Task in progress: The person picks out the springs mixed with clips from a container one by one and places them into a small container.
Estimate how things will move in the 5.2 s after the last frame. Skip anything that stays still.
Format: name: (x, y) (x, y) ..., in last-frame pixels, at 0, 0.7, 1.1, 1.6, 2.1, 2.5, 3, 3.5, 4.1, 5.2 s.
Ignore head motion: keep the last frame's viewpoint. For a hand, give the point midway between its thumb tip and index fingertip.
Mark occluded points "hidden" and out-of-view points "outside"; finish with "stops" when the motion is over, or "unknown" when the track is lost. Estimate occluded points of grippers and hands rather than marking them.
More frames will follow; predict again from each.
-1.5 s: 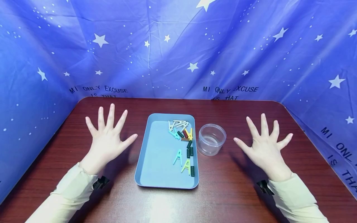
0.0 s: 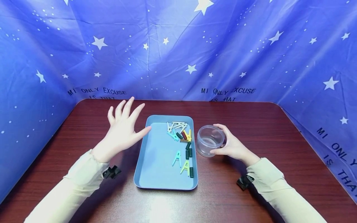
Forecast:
dark green spring: (179, 136) (179, 136) (179, 136) (179, 136) (179, 136) (180, 136) (181, 136) (181, 136) (179, 131) (191, 127)
left hand: (151, 116) (179, 122) (184, 133) (181, 134) (183, 137) (182, 136) (181, 137) (181, 137) (182, 133) (193, 129)

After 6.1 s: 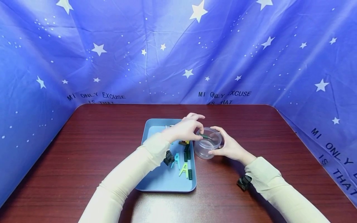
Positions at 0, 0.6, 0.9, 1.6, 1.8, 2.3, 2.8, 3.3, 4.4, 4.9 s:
left hand: (206, 137) (208, 137) (207, 135) (199, 131) (195, 131) (187, 138) (186, 142) (186, 143) stops

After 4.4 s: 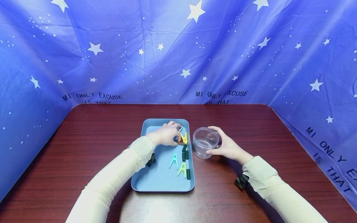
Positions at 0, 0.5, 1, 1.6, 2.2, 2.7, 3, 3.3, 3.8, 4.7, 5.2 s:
brown spring: (181, 143) (180, 143) (180, 139) (181, 134) (185, 131) (191, 131) (195, 131) (200, 133) (204, 136) hidden hidden
left hand: (183, 145) (182, 144) (182, 141) (183, 136) (186, 133) (192, 132) (197, 132) (202, 134) (206, 136) (207, 135) (205, 133)

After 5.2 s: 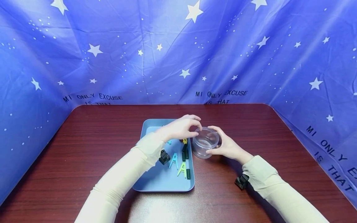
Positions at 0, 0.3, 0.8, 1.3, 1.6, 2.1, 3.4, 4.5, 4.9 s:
left hand: (204, 133) (200, 132) (191, 132) (188, 136) (187, 137) (185, 138) (185, 140) stops

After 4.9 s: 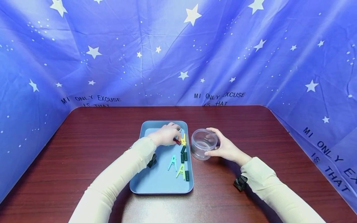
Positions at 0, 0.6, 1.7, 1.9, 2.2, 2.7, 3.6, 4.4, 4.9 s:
red spring: (177, 141) (177, 141) (178, 136) (178, 136) (179, 134) (185, 133) (202, 137) hidden hidden
left hand: (182, 143) (182, 143) (181, 139) (182, 139) (183, 136) (189, 135) (205, 138) stops

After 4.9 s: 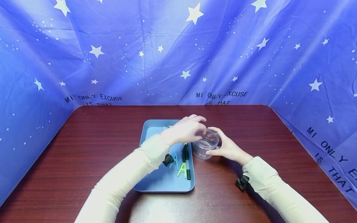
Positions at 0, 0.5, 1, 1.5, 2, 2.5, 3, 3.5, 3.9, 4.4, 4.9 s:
left hand: (207, 137) (203, 135) (198, 134) (192, 136) (189, 140) (188, 146) (189, 148) stops

